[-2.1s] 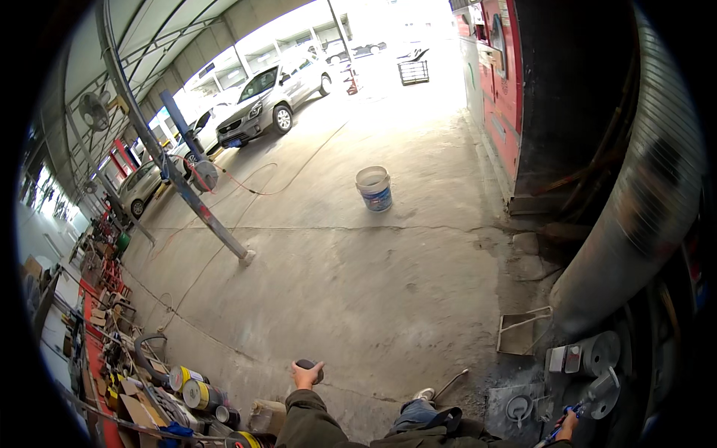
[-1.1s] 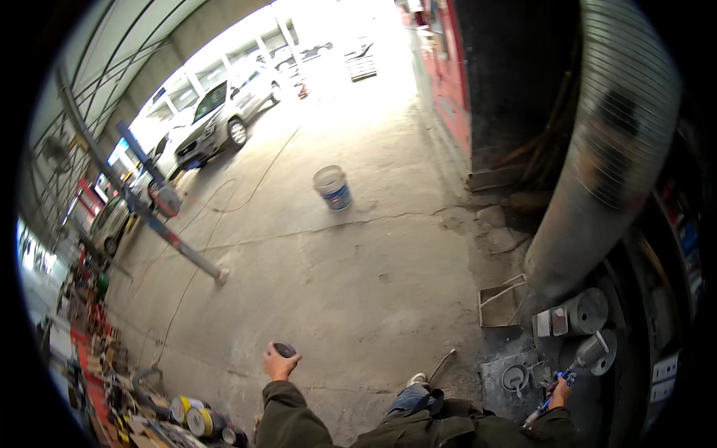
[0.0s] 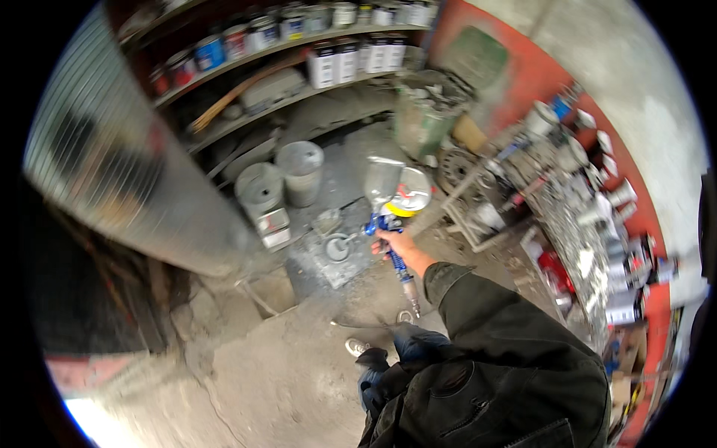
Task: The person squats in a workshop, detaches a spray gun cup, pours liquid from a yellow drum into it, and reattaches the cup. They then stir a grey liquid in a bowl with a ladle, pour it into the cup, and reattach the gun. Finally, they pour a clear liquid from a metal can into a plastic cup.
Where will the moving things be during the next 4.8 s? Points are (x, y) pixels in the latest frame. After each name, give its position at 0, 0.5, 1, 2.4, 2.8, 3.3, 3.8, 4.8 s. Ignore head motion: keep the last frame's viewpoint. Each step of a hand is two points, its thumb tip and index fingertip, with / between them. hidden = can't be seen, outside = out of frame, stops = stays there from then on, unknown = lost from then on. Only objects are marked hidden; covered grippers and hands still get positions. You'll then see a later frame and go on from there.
blue spray gun with grey cup: (382, 220) (499, 265) (557, 212) (565, 197) stops
round grey cup lid: hidden hidden hidden (558, 75) (543, 76) (567, 87) stops
left hand: outside (250, 316)/(241, 315) (272, 281)/(250, 274) (555, 77)/(543, 60) (531, 76)/(524, 61) (527, 139)/(527, 127) (538, 258)/(538, 250) (571, 282)/(570, 277)
right hand: (377, 230)/(376, 237) (492, 279)/(492, 271) (544, 219)/(547, 217) (555, 234)/(564, 236) (562, 293)/(564, 298) (550, 303)/(546, 305) (552, 309)/(551, 311) (596, 291)/(602, 292)

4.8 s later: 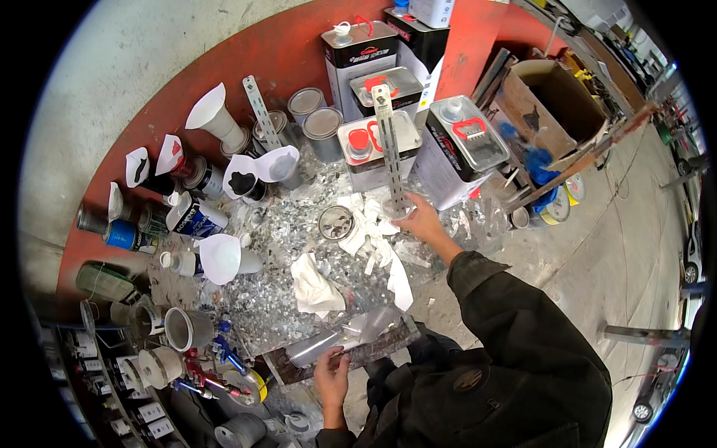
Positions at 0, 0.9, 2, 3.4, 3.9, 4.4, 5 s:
perforated metal mixing stick: (389, 146) (225, 410) (155, 416) (304, 442) (302, 440) (297, 443) (297, 445)
clear plastic cup: (398, 207) (305, 422) hidden hidden hidden hidden hidden
small cleaning brush: (290, 425) (290, 425) (290, 425) (294, 422) (299, 437) stops
left hand: (345, 357)/(339, 350) (325, 417)/(297, 407) outside (326, 432)/(328, 428) (325, 429)/(328, 428) (321, 431)/(320, 432) (321, 435)/(322, 434)
right hand: (396, 225)/(407, 194) (333, 421)/(297, 398) (160, 406)/(157, 397) (295, 412)/(292, 415) (303, 429)/(303, 426) (305, 433)/(303, 431) (300, 428)/(300, 425)

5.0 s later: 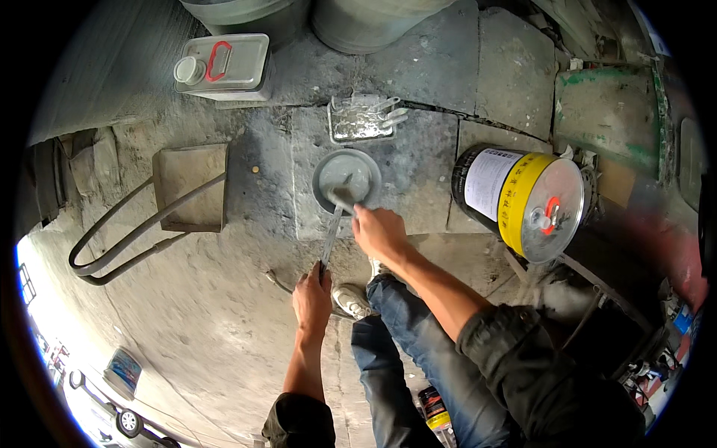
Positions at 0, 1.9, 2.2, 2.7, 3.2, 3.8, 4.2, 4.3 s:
perforated metal mixing stick: (333, 230) (331, 274) (326, 325) outside outside outside outside outside
small cleaning brush: (345, 200) (365, 194) (401, 215) hidden hidden hidden hidden hidden
left hand: (325, 271)/(318, 262) (315, 321)/(319, 331) (305, 374)/(302, 383) (479, 428)/(461, 413) outside outside outside outside
right hand: (357, 218)/(361, 214) (369, 228)/(375, 195) (429, 344)/(428, 323) outside/(525, 442) (545, 438)/(550, 436) outside (548, 447)/(548, 442) (549, 447)/(548, 443)

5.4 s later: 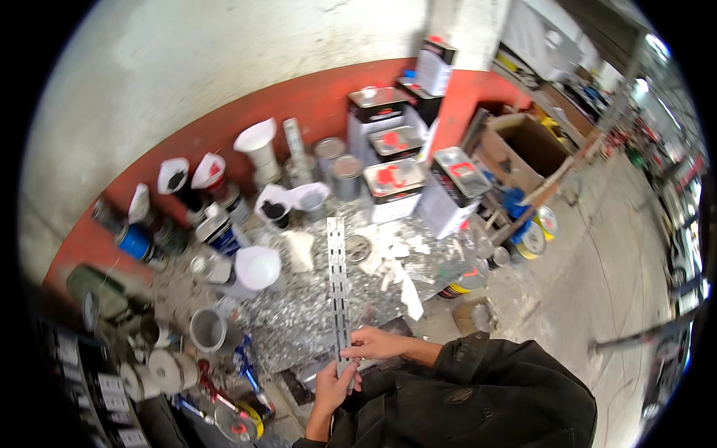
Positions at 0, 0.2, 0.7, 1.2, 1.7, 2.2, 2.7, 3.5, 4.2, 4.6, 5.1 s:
perforated metal mixing stick: (338, 293) (408, 241) (464, 187) stops
clear plastic cup: hidden hidden hidden hidden hidden hidden (391, 338) (392, 339) (350, 376) (341, 391) (291, 429)
left hand: (352, 365)/(357, 367) (351, 362)/(355, 359) (331, 371)/(333, 369) (319, 384)/(321, 383) (309, 375)/(312, 373) (317, 410)/(317, 409) (323, 401)/(325, 400) (336, 392)/(337, 390) (340, 395)/(333, 381) (345, 404)/(329, 384) (305, 429)/(290, 421)
right hand: (347, 349)/(354, 353) (391, 283)/(394, 292) (455, 197)/(452, 208) (470, 229)/(458, 237) (478, 242)/(471, 254) (395, 331)/(397, 328) (395, 343)/(400, 343) (399, 342)/(406, 343) (361, 383)/(372, 380) (336, 392)/(345, 393) (322, 367)/(325, 364)

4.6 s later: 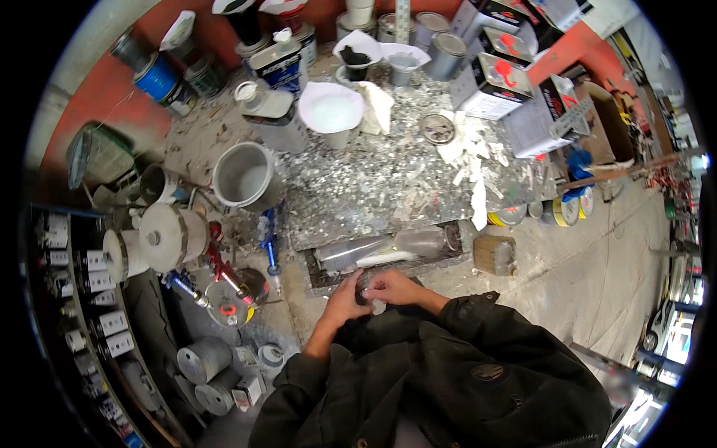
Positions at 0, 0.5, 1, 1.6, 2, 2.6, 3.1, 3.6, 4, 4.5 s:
clear plastic cup: (370, 289) (300, 325) (319, 296) (319, 290) (337, 286) (368, 279) (358, 269) (330, 301) hidden hidden
white paper cone strainer: hidden hidden (325, 190) (236, 163) stops
small metal can with red cap: (563, 11) (563, 11) (563, 11) (563, 11) (563, 11) (578, 12) (518, 38) (413, 83) (421, 78) (421, 78)
left hand: (368, 305)/(356, 277) (316, 328)/(300, 314) (332, 311)/(320, 289) (334, 298)/(322, 275) (344, 266)/(329, 247) (389, 292)/(367, 274) (383, 279)/(362, 256) (350, 301)/(330, 284) (364, 280)/(349, 262) (354, 280)/(330, 269)
right hand: (367, 289)/(374, 292) (348, 255)/(352, 251) (371, 234)/(366, 226) (425, 127)/(422, 96) (591, 30)/(598, 37) outside/(598, 15) (525, 27)/(522, 12) (430, 93)/(420, 65) (517, 10)/(516, 16) (543, 19)/(540, 16)

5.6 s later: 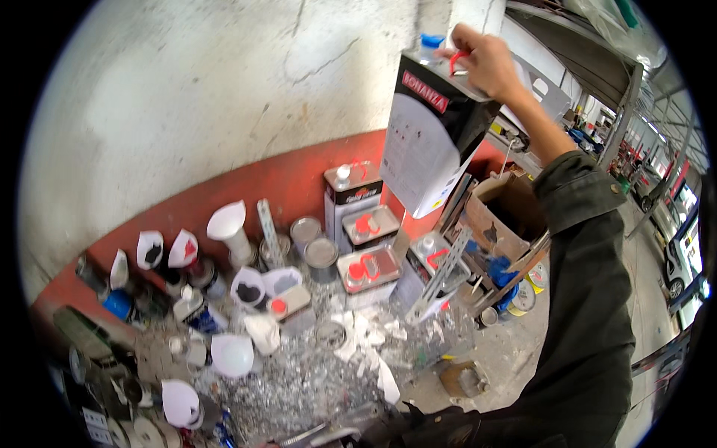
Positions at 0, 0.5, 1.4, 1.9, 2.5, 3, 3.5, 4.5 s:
clear plastic cup: hidden outside (284, 443) (303, 442) (323, 446) (321, 447) outside outside
large black Bonanza can: (431, 134) (336, 355) (311, 387) (301, 374) stops
blue screw cap: (431, 41) (280, 245) (282, 388) (283, 393) (294, 393) (286, 398) (288, 398) (384, 256)
left hand: outside/(267, 446) outside outside/(274, 434) outside/(286, 433) outside/(308, 438) outside/(308, 438) outside/(308, 441) outside/(294, 439)
right hand: (460, 54)/(466, 46) (348, 251)/(375, 237) (318, 396)/(324, 379) (291, 366)/(291, 357) (307, 406)/(300, 388) (296, 404)/(288, 401) (297, 408)/(276, 409) (384, 268)/(381, 242)

